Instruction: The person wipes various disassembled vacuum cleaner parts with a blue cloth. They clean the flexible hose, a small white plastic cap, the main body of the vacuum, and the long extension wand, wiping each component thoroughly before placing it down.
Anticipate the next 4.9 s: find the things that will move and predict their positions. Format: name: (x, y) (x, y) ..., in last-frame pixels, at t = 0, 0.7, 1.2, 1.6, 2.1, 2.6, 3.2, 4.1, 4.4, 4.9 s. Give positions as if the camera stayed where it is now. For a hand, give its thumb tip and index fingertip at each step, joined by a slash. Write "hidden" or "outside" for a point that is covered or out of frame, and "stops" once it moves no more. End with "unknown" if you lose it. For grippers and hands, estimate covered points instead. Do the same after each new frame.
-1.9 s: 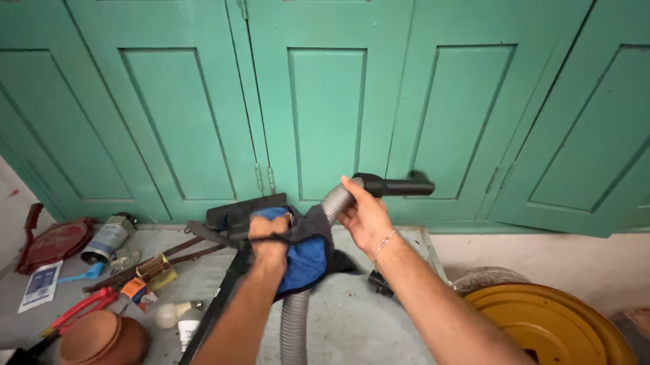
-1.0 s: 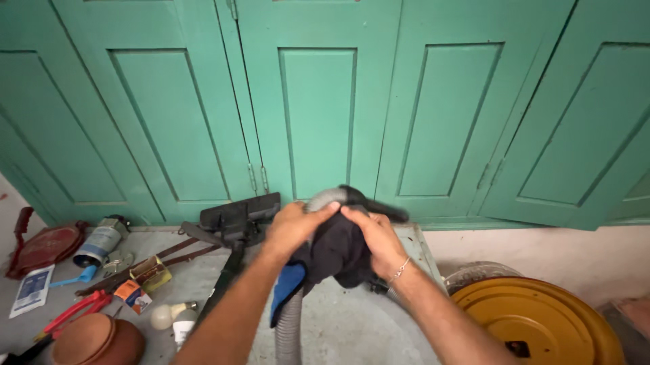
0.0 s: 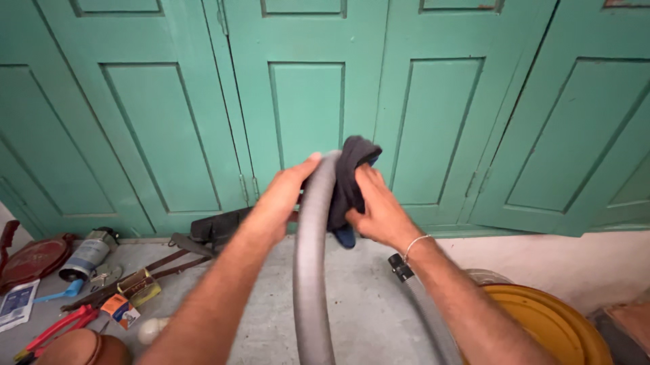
gray vacuum hose with black ends: (310, 259) (233, 291) (233, 293) (246, 294) (233, 265) (224, 291) (239, 198) (227, 278) (370, 154) (258, 242)
blue and dark gray cloth: (347, 188) (348, 172) (371, 151) (373, 187) (333, 160) (320, 176) (353, 168) (336, 176) (335, 183) (322, 195)
left hand: (316, 170)/(325, 181) (315, 170)/(323, 151) (317, 170)/(317, 132) (307, 162)/(308, 144) (336, 160)/(305, 95) (284, 132)/(279, 120) (347, 150)/(355, 124) (332, 187)/(332, 148) (321, 127)/(310, 124) (334, 213)/(340, 170)
right hand: (347, 214)/(350, 167) (335, 183)/(343, 141) (358, 157)/(371, 133) (350, 168)/(349, 132) (339, 175)/(322, 123) (365, 198)/(403, 133) (362, 165)/(389, 134) (385, 168)/(387, 146) (386, 169)/(391, 144) (377, 152)/(389, 135)

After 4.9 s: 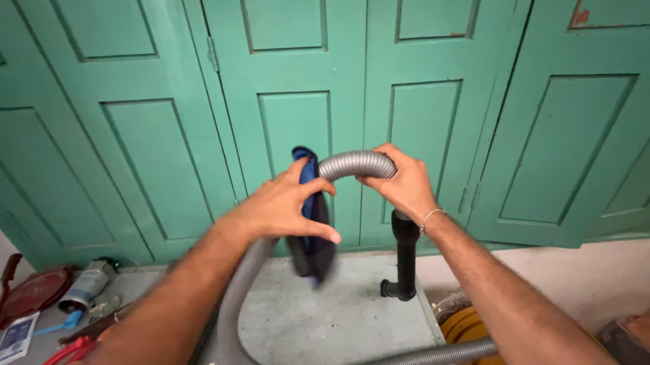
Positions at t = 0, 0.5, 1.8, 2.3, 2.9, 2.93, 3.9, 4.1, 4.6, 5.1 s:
gray vacuum hose with black ends: (249, 266) (249, 225) (350, 173) (349, 181) (360, 196) (363, 199) (380, 141) (466, 175) (477, 164) (369, 208)
blue and dark gray cloth: (310, 218) (309, 224) (325, 233) (306, 220) (294, 244) (300, 247) (306, 232) (296, 238) (299, 252) (280, 245)
left hand: (321, 235)/(327, 194) (323, 179)/(326, 139) (330, 190)/(328, 166) (310, 194)/(310, 172) (309, 217)/(295, 200) (315, 215)/(302, 199) (304, 209)/(285, 192) (308, 212)/(293, 196) (308, 229)/(289, 215) (274, 221)/(261, 227)
right hand: (361, 176)/(372, 160) (351, 191)/(360, 170) (364, 184)/(362, 157) (359, 207)/(377, 183) (386, 212)/(389, 177) (381, 214)/(383, 177) (379, 157)/(392, 133) (389, 176)/(386, 141) (386, 174)/(389, 144) (317, 266)/(316, 246)

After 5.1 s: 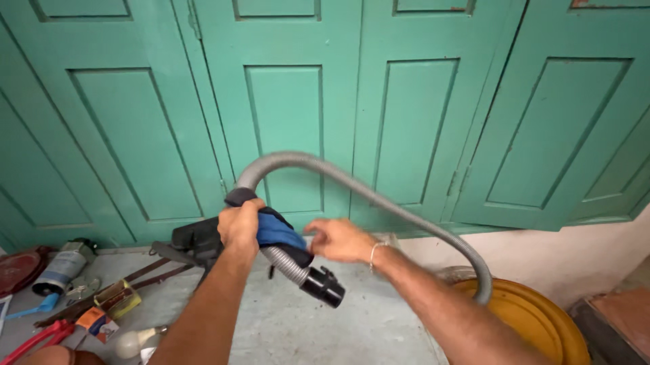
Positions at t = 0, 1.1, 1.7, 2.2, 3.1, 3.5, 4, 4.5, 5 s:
gray vacuum hose with black ends: (361, 189) (329, 227) (422, 234) (357, 222) (378, 224) (415, 231) (415, 235) (413, 233) (331, 221)
blue and dark gray cloth: (268, 227) (273, 205) (309, 251) (337, 333) (320, 232) (363, 245) (344, 235) (340, 237) (410, 260)
left hand: (261, 203)/(248, 209) (303, 208)/(270, 183) (324, 208)/(312, 190) (287, 213)/(308, 202) (320, 237)/(317, 207) (342, 245)/(335, 214) (319, 229)/(315, 207) (330, 248)/(329, 227) (380, 319)/(368, 285)
right hand: (306, 250)/(306, 229) (316, 181)/(309, 162) (309, 168)/(311, 149) (319, 255)/(311, 243) (332, 222)/(331, 210) (350, 179)/(356, 187) (328, 206)/(345, 199) (338, 225)/(352, 213) (395, 222)/(411, 214)

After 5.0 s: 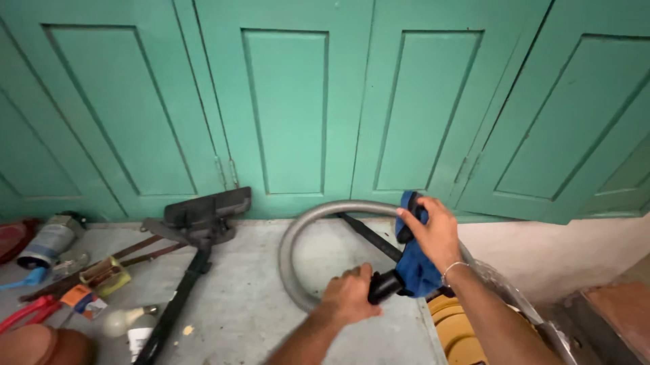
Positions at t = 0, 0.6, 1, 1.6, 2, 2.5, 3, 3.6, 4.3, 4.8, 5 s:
gray vacuum hose with black ends: (330, 208) (336, 201) (299, 221) (429, 219) stops
blue and dark gray cloth: (414, 253) (388, 265) (307, 287) (285, 272) (273, 268) (271, 246) (360, 263) (363, 270) (368, 211) (391, 231) (370, 220)
white LED bulb with printed label: (141, 337) (141, 337) (141, 337) (141, 337) (140, 329) (214, 288) (341, 219) (359, 217) (372, 219) (381, 220) (352, 209)
left hand: (377, 311)/(366, 275) (381, 344)/(360, 299) (338, 357)/(317, 323) (219, 312)/(214, 299) (161, 319)/(132, 329) (278, 242)/(280, 217) (346, 229)/(339, 216) (353, 231)/(352, 192) (353, 224)/(350, 198) (365, 222)/(371, 208) (357, 212)/(355, 195)
right hand: (399, 211)/(416, 202) (368, 230)/(376, 226) (307, 283)/(312, 247) (293, 265)/(302, 232) (286, 263)/(298, 231) (286, 241)/(288, 213) (370, 195)/(372, 214) (377, 195)/(360, 215) (364, 208)/(359, 192) (395, 179)/(379, 187) (386, 195)/(368, 190)

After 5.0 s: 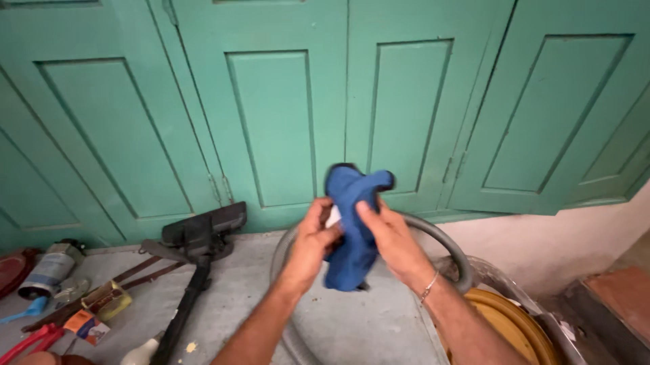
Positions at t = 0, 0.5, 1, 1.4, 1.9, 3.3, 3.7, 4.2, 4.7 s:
blue and dark gray cloth: (353, 225) (352, 260) (351, 258) (351, 268) (362, 271) (353, 270) (355, 255) (367, 277) (368, 269)
white LED bulb with printed label: (333, 216) (337, 218) (341, 221) (346, 224) (351, 230) hidden (349, 203) (356, 221) (345, 223)
left hand: (343, 218)/(342, 202) (328, 200)/(328, 217) (331, 207)/(326, 224) (325, 195)/(328, 208) (327, 195)/(330, 215) (339, 199)/(332, 219) (314, 185)/(353, 196) (351, 198)/(334, 206) (333, 199)/(333, 215)
right hand: (369, 200)/(353, 197) (350, 229)/(349, 212) (348, 219)/(346, 211) (369, 222)/(355, 213) (366, 235)/(355, 206) (352, 214)/(353, 210) (353, 201)/(356, 198) (342, 234)/(355, 220) (350, 241)/(358, 224)

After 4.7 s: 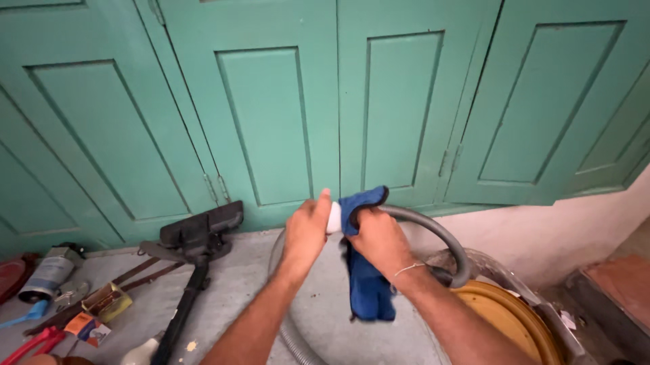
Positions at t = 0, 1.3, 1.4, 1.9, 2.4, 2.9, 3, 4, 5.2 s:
blue and dark gray cloth: (366, 264) (405, 275) (404, 278) (392, 274) (301, 281) (250, 298) (253, 289) (347, 231) (372, 223)
white LED bulb with printed label: (333, 217) (346, 245) (348, 245) (351, 250) (351, 250) (351, 250) (351, 250) hidden hidden
cream light bulb with metal base: (140, 354) hidden hidden hidden (198, 321) (176, 289) (198, 266) hidden (312, 216)
left hand: (328, 194)/(329, 210) (351, 273)/(340, 259) (354, 277)/(344, 261) (349, 279)/(328, 254) (229, 297)/(216, 280) (173, 305)/(143, 297) (192, 283)/(169, 274) (299, 213)/(332, 220) (286, 201)/(305, 213)
right hand: (347, 236)/(355, 219) (407, 245)/(405, 247) (408, 248)/(406, 251) (392, 249)/(391, 250) (303, 267)/(300, 258) (252, 267)/(250, 268) (260, 252)/(254, 256) (327, 227)/(330, 215) (413, 191)/(370, 180)

